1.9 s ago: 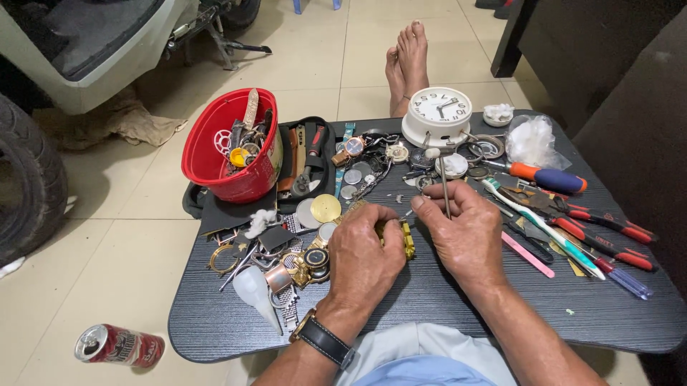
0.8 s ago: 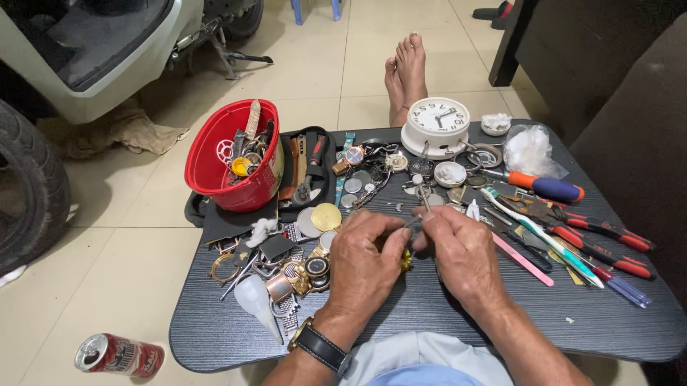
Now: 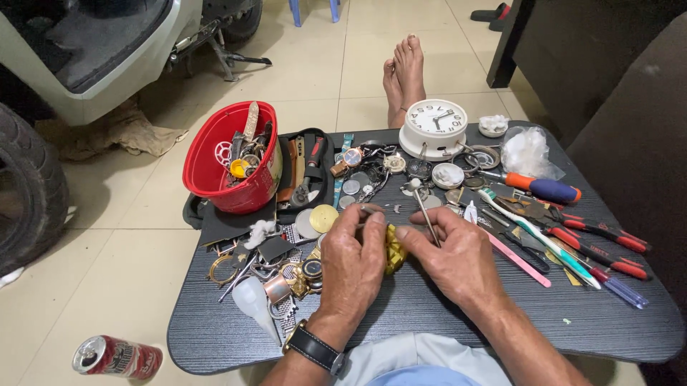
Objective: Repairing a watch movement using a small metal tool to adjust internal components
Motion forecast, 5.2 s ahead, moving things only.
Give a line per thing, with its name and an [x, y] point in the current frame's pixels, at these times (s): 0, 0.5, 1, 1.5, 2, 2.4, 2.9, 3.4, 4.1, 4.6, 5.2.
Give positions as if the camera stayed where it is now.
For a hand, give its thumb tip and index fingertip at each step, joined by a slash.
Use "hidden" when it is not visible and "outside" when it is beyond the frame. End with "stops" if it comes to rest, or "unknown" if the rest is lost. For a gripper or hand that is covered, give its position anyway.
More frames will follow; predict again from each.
small watchmaker's hammer: [426, 217] [420, 219] [419, 218] [421, 218] [422, 218] [422, 218] [413, 206] [416, 214] [414, 199] [418, 199] [405, 205]
right hand: [403, 236]/[414, 225] [404, 242]/[415, 247] [401, 240]/[415, 249] [400, 239]/[415, 247] [401, 241]/[415, 247] [402, 240]/[416, 248] [417, 227]/[416, 223] [409, 235]/[412, 243] [395, 224]/[396, 222] [405, 224]/[403, 219] [396, 229]/[393, 221]

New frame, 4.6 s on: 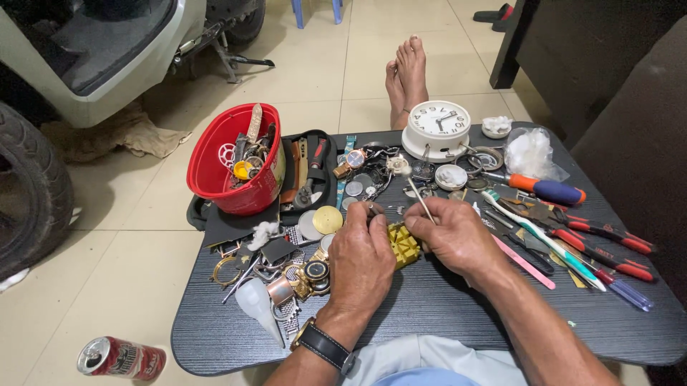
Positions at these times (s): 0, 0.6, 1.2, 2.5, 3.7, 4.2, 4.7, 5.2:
small watchmaker's hammer: [421, 200] [408, 207] [413, 206] [412, 204] [413, 206] [413, 206] [414, 201] [413, 214]
thin metal pin punch: [372, 211] [373, 212] [368, 212] hidden hidden hidden hidden [389, 214]
left hand: [376, 217]/[382, 212] [374, 218]/[383, 212] [373, 218]/[381, 214] [376, 219]/[384, 218] [375, 220]/[383, 217] [374, 219]/[385, 217] [387, 225]/[389, 225] [390, 226]/[394, 222]
right hand: [408, 225]/[405, 220] [399, 230]/[395, 223] [401, 229]/[399, 223] [401, 230]/[400, 226] [400, 229]/[401, 226] [398, 228]/[399, 225] [404, 218]/[415, 240] [424, 236]/[420, 230]

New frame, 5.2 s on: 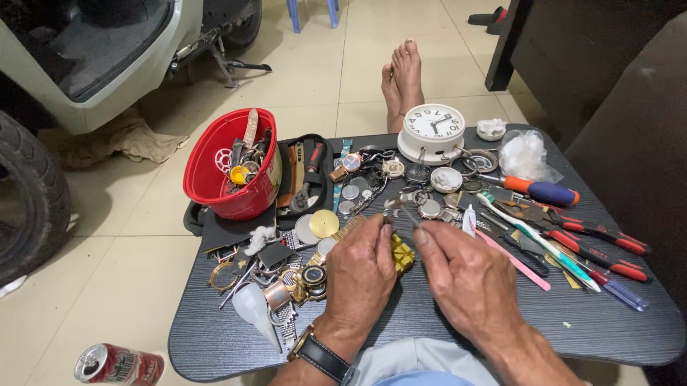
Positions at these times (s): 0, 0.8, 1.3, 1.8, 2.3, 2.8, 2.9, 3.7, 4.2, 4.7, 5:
small watchmaker's hammer: [411, 219] [436, 206] [415, 227] [410, 230] [416, 230] [424, 220] [431, 218] [410, 239] [434, 220] [426, 221] [422, 227]
yellow slotted band holder block: [401, 255] [403, 257] [404, 258] [403, 258] [404, 259] [404, 256] [403, 259] [403, 259] [406, 257] [405, 257] [410, 268]
left hand: [387, 231]/[391, 227] [389, 234]/[391, 228] [388, 236]/[392, 230] [386, 236]/[390, 230] [387, 237]/[392, 226] [389, 235]/[394, 223] [386, 237]/[389, 224] [386, 240]/[392, 230] [384, 241]/[387, 221] [384, 250]/[395, 231] [387, 252]/[399, 237]
right hand: [422, 240]/[417, 235] [448, 230]/[445, 213] [430, 252]/[425, 240] [425, 249]/[421, 252] [431, 254]/[426, 243] [435, 247]/[429, 231] [440, 245]/[431, 221] [424, 264]/[419, 251] [438, 244]/[432, 237] [431, 242]/[429, 244] [414, 244]/[416, 240]

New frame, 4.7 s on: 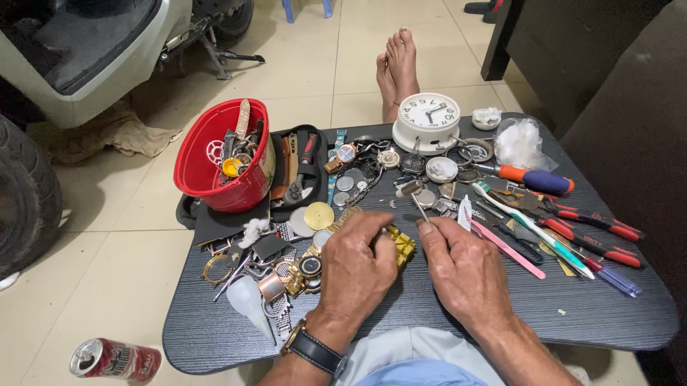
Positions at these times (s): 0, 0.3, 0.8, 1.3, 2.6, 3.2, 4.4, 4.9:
small watchmaker's hammer: [421, 210] [417, 216] [418, 202] [430, 190] [452, 207] [443, 189] [462, 181] [430, 185]
yellow slotted band holder block: [400, 246] [405, 257] [402, 259] [403, 259] [413, 241] [406, 240] [389, 212] [375, 207]
metal link watch band: hidden hidden hidden hidden hidden hidden [439, 231] [406, 220]
left hand: [379, 240]/[390, 220] [382, 241]/[394, 227] [387, 228]/[391, 222] [377, 234]/[388, 209] [377, 240]/[375, 209] [424, 257]/[390, 210] [401, 224]/[374, 196] [380, 209]/[358, 191]
right hand: [426, 231]/[425, 233] [409, 233]/[411, 230] [413, 224]/[411, 235] [421, 213]/[411, 223] [431, 236]/[434, 242] [439, 219]/[446, 201] [442, 200]/[445, 206] [410, 209]/[414, 227]

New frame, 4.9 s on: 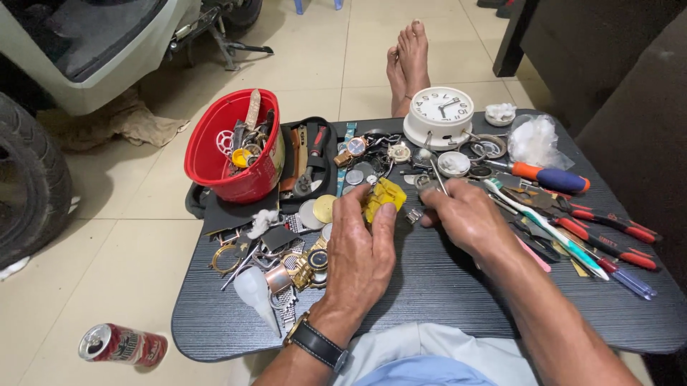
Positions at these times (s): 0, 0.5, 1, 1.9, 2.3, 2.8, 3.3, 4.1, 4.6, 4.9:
small watchmaker's hammer: [440, 180] [460, 177] [456, 197] [466, 187] [466, 184] [459, 187] stops
yellow slotted band holder block: [384, 200] [399, 189] [414, 222] stops
metal link watch band: [414, 216] [423, 210] [432, 203] [425, 206] [420, 214] [413, 219] [410, 222] stops
left hand: [389, 203]/[367, 184] [397, 185]/[378, 174] [424, 235]/[402, 190] [401, 218]/[402, 206] [396, 222]/[405, 212] [397, 227]/[405, 217] [401, 231]/[402, 214] [395, 233]/[395, 224] [372, 202]/[384, 191] [370, 210]/[368, 207]
right hand: [418, 204]/[422, 222] [445, 194]/[442, 209] [454, 196]/[454, 212] [446, 217]/[437, 206] [441, 219]/[437, 203] [436, 216]/[433, 206] [435, 214]/[433, 206] [435, 220]/[435, 213] [431, 216]/[435, 208] [429, 215]/[434, 208]

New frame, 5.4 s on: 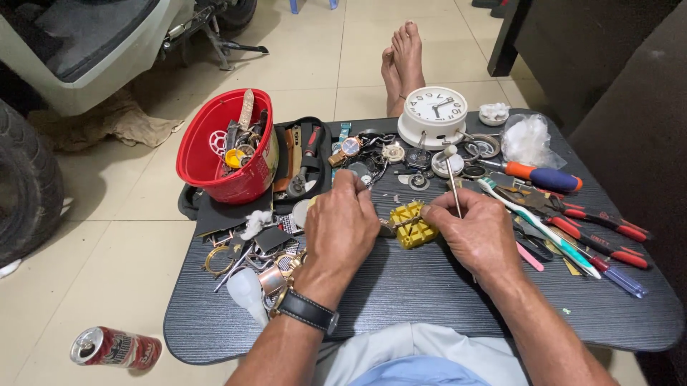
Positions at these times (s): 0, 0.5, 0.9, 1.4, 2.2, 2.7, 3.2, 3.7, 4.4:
small watchmaker's hammer: [454, 188] [458, 191] [457, 190] [459, 190] [457, 189] [456, 189] [457, 190] [456, 191] [442, 195]
metal link watch band: [404, 223] [406, 220] [408, 217] [410, 218] [409, 217] [408, 217] [411, 217] [421, 212] [422, 213]
thin metal pin punch: [377, 199] [379, 185] [392, 197] [385, 197] [384, 196] [382, 197] [389, 198] [400, 197] [403, 202]
left hand: [365, 196]/[365, 198] [377, 195]/[382, 180] [381, 199]/[385, 192] [392, 204]/[394, 199] [392, 207]/[396, 200] [391, 206]/[395, 202] [394, 206]/[398, 199] [400, 212]/[398, 201] [404, 217]/[402, 205]
right hand: [428, 216]/[430, 212] [431, 215]/[435, 215] [431, 214]/[436, 214] [433, 216]/[436, 214] [431, 213]/[436, 213] [429, 214]/[434, 213] [430, 215]/[435, 213] [458, 211]/[439, 219] [450, 218]/[451, 202]

